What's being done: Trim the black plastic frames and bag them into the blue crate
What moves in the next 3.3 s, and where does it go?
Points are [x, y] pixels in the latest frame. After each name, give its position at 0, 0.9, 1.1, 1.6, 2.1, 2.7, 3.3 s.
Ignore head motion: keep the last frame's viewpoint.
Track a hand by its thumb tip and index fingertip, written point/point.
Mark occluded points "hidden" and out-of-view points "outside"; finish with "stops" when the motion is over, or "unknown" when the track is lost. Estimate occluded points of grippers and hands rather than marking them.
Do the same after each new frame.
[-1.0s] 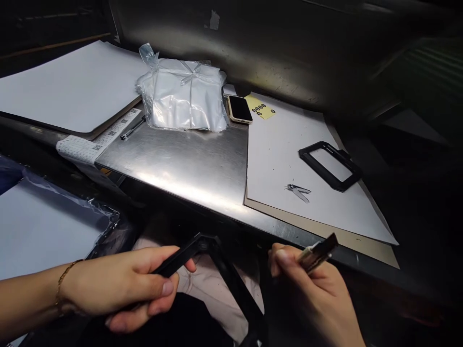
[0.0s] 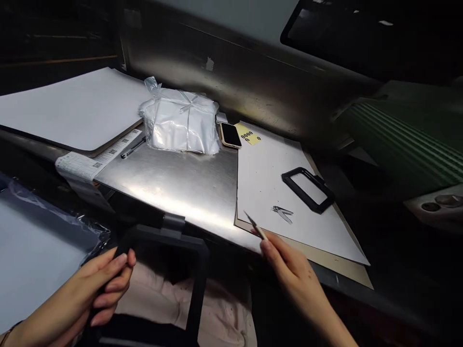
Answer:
black plastic frame: [152, 287] [108, 244] [111, 245] [159, 273] [120, 301] [157, 336] [153, 342]
cream-handled craft knife: [265, 238] hidden hidden [262, 206] stops
single clear plastic bag: hidden hidden [193, 146] [178, 218] [185, 237] [205, 236] [209, 317]
left hand: [128, 250]/[134, 263] [57, 237]/[71, 242] [83, 234]/[89, 240] [143, 261]/[133, 263] [96, 273]/[97, 275] [159, 284]/[153, 295] [154, 291]/[155, 302]
right hand: [260, 238]/[248, 233] [191, 133]/[194, 130] [201, 142]/[202, 147] [147, 265]/[160, 274] [186, 267]/[191, 266] [195, 306]/[189, 303] [154, 345]/[142, 341]

